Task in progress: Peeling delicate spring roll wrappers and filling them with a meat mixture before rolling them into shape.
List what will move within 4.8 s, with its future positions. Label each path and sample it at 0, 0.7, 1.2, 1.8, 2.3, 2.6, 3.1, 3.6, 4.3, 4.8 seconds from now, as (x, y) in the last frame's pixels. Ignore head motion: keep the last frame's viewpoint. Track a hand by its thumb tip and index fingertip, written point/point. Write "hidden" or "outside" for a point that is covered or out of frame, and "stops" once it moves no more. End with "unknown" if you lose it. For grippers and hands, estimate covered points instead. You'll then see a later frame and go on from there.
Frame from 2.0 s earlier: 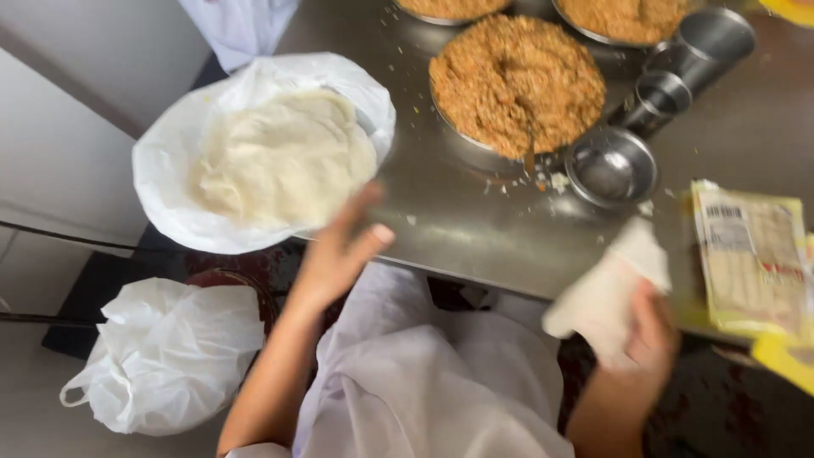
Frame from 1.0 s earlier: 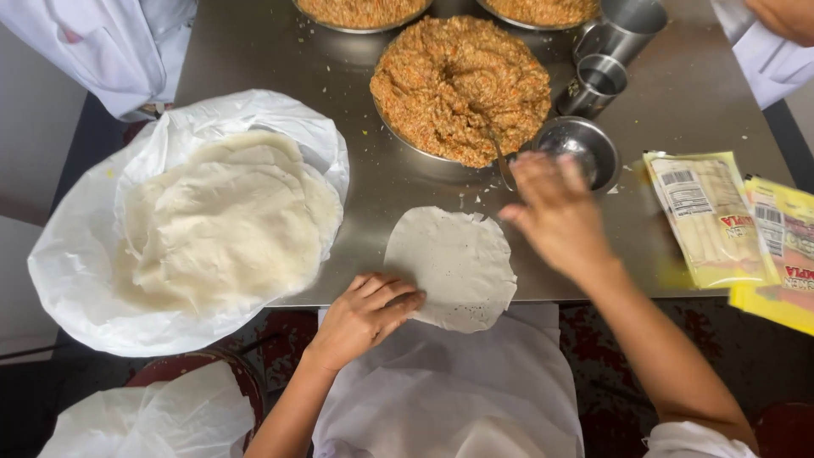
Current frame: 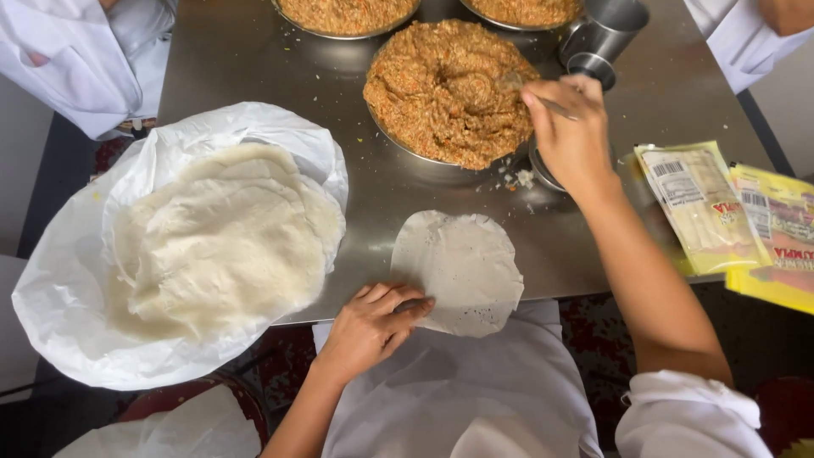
thin white spring roll wrapper: (458, 272) (452, 266) (453, 263) (456, 271) (455, 236) (455, 255) (455, 251) (440, 245) (460, 242) (456, 245)
metal fork: (541, 99) (535, 249) (528, 261) (485, 205) (450, 161) stops
left hand: (409, 313)/(431, 305) (428, 312)/(429, 319) (431, 304)/(427, 315) (417, 315)/(433, 319) (461, 270)/(458, 247) (434, 292)/(446, 278) (413, 296)/(433, 268) (401, 281)/(408, 268) (458, 280)/(465, 264) (446, 277)/(459, 267)
right hand: (530, 96)/(525, 96) (519, 249)/(511, 251) (528, 257)/(520, 260) (521, 138)/(502, 152) (467, 270)/(459, 245) (497, 281)/(484, 267) (500, 283)/(501, 258) (472, 274)/(458, 259) (487, 232)/(486, 176) (464, 235)/(452, 192)

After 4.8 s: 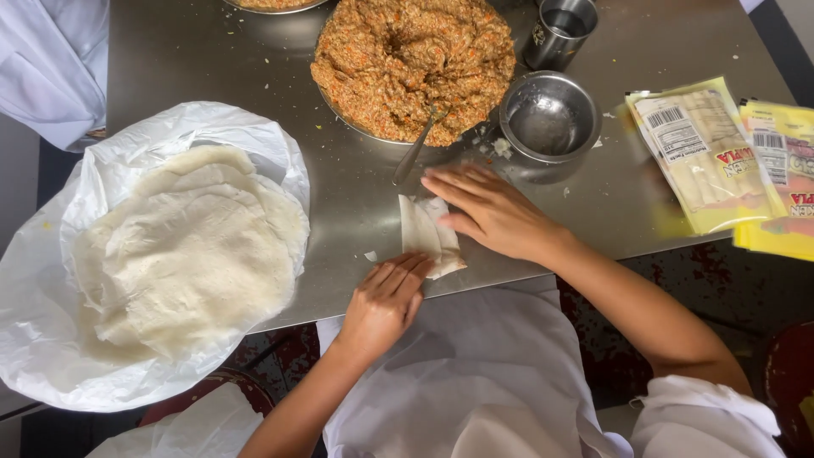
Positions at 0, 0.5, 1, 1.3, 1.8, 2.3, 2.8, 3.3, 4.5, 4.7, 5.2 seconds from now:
thin white spring roll wrapper: (429, 237) (430, 235) (428, 224) (433, 216) (429, 206) (441, 241) (609, 186) hidden (618, 203) stops
thin white spring roll wrapper: hidden hidden hidden hidden hidden hidden (194, 248) (297, 246) (434, 253) stops
metal fork: (417, 145) (417, 145) (417, 145) (417, 145) (417, 145) (417, 145) (417, 145) (417, 145) hidden hidden (511, 58)
left hand: (418, 274)/(432, 261) (418, 248)/(423, 245) (407, 212)/(418, 209) (414, 229)/(420, 219) (410, 218)/(411, 210) (436, 256)/(427, 230) (260, 255)/(248, 258) (348, 235)/(354, 230) (422, 306)/(429, 294) (419, 310)/(424, 303) (418, 303)/(434, 292)
right hand: (439, 224)/(420, 179) (455, 241)/(437, 237) (445, 211)/(433, 208) (450, 222)/(439, 214) (437, 217)/(437, 200) (455, 228)/(432, 209) (604, 209)/(618, 180) (555, 184)/(564, 142) (410, 187)/(398, 146) (448, 110)/(453, 118) (499, 47)/(490, 62)

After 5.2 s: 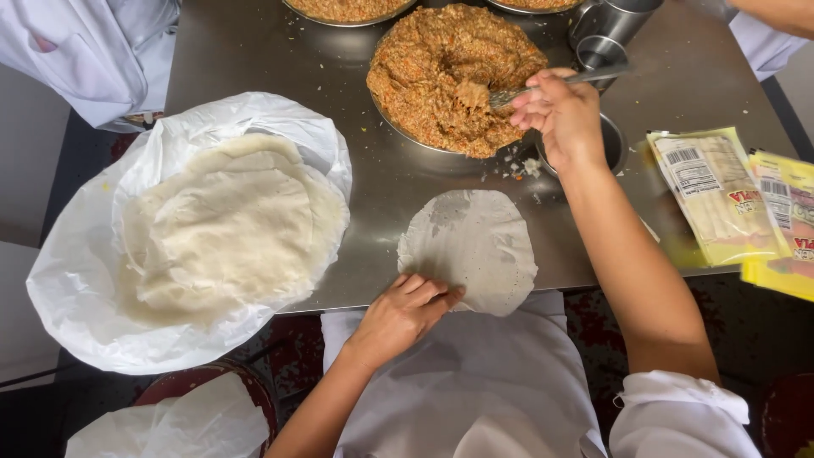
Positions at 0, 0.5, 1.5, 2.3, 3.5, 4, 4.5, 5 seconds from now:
thin white spring roll wrapper: (468, 252) (468, 247) (481, 227) stops
metal fork: (551, 84) (563, 229) (442, 135) stops
left hand: (443, 300)/(460, 290) (444, 302)/(449, 304) (442, 229)/(440, 210) (465, 269)/(479, 254) (479, 260)/(476, 259) (468, 260)/(477, 254) (468, 261)/(475, 254) (472, 282)/(482, 246)
right hand: (540, 74)/(530, 86) (557, 224)/(545, 231) (491, 170)/(477, 163) (540, 263)/(523, 251) (497, 246)/(478, 243) (508, 216)/(482, 205) (493, 227)/(493, 186) (486, 273)/(480, 215)

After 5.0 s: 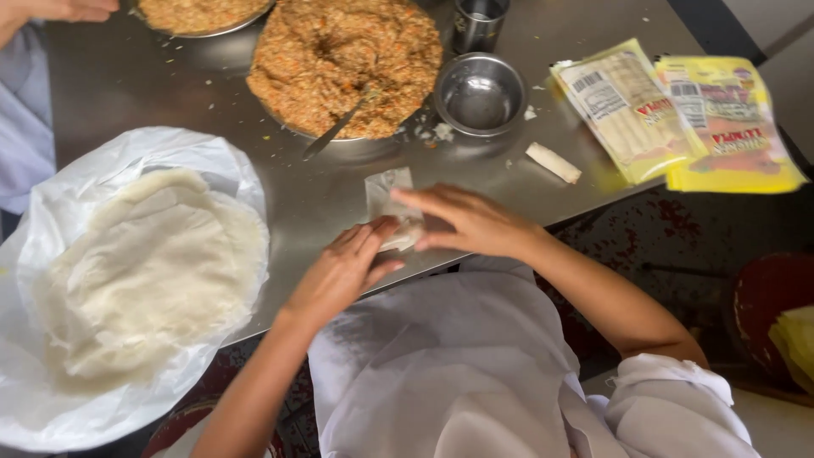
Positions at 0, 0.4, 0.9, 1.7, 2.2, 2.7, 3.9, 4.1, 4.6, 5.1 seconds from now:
thin white spring roll wrapper: (393, 209) (395, 212) (391, 197) (391, 172) (448, 263) (326, 268) (292, 237) (280, 227) (277, 232) (271, 230)
filled yellow lumpia packet: (625, 111) (625, 111) (625, 111) (625, 111) (625, 111) (634, 104) outside outside outside outside
left hand: (402, 263)/(400, 226) (382, 220)/(388, 213) (373, 188)/(382, 184) (374, 190)/(382, 164) (438, 276)/(440, 250) (320, 274)/(317, 263) (290, 247)/(280, 235) (278, 235)/(270, 226) (272, 241)/(267, 230) (266, 239)/(264, 226)
right hand: (417, 250)/(393, 195) (414, 215)/(408, 217) (405, 187)/(402, 184) (398, 182)/(393, 165) (454, 271)/(439, 249) (718, 166)/(690, 155) outside outside outside outside

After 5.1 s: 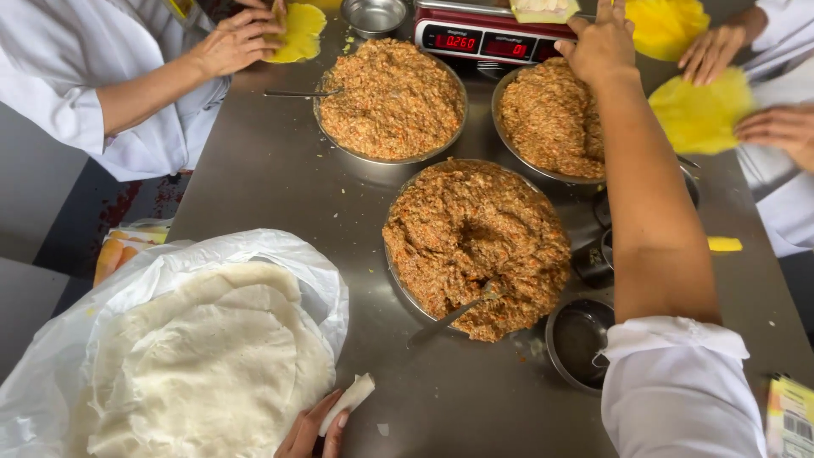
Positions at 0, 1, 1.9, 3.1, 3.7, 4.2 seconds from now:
thin white spring roll wrapper: (347, 403) (353, 397) (458, 438) (700, 456) outside outside
thin white spring roll wrapper: hidden hidden hidden (214, 446) (198, 411) outside
filled yellow lumpia packet: (544, 9) (545, 19) outside (783, 448) stops
left hand: (339, 413)/(342, 394) (348, 406)/(343, 391) (458, 454)/(456, 429) outside/(208, 442) (220, 407)/(228, 395) outside/(395, 453)
right hand: (558, 41)/(572, 17) (577, 2)/outside outside outside/(705, 449) outside outside/(467, 453)

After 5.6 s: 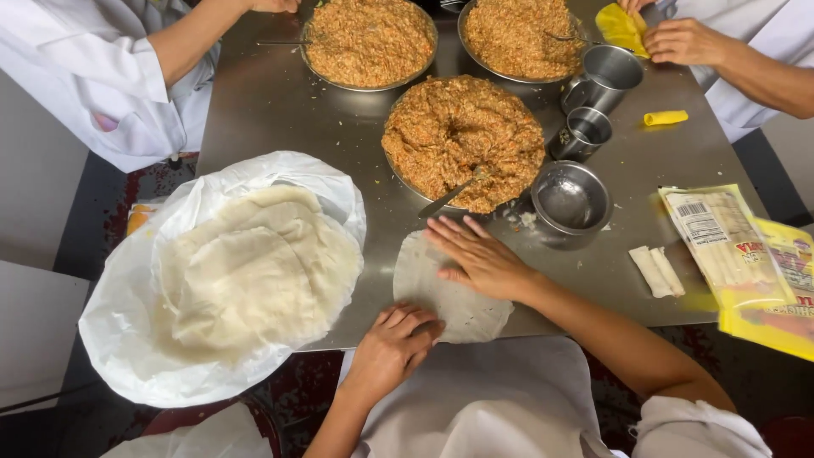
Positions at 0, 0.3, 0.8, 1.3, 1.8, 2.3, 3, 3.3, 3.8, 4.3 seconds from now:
thin white spring roll wrapper: (448, 288) (452, 288) (451, 288) (452, 285) (451, 283) (452, 281) (453, 273) (451, 257) (453, 267) (442, 261)
metal fork: (453, 193) (453, 193) (508, 122) (517, 112) (546, 257) (519, 275) (487, 198) stops
left hand: (430, 336)/(442, 328) (430, 335)/(436, 334) (432, 333)/(434, 332) (429, 332)/(435, 330) (427, 336)/(430, 331) (429, 334)/(428, 335) (425, 308)/(424, 307) (449, 280)/(444, 267) (433, 303)/(441, 294) (444, 296)/(453, 282)
right hand: (438, 275)/(424, 231) (439, 236)/(442, 214) (502, 118)/(504, 133) (502, 116)/(492, 126) (545, 254)/(532, 257) (510, 276)/(505, 278) (506, 232)/(495, 221) (464, 290)/(455, 268) (487, 301)/(475, 288) (477, 293)/(464, 283)

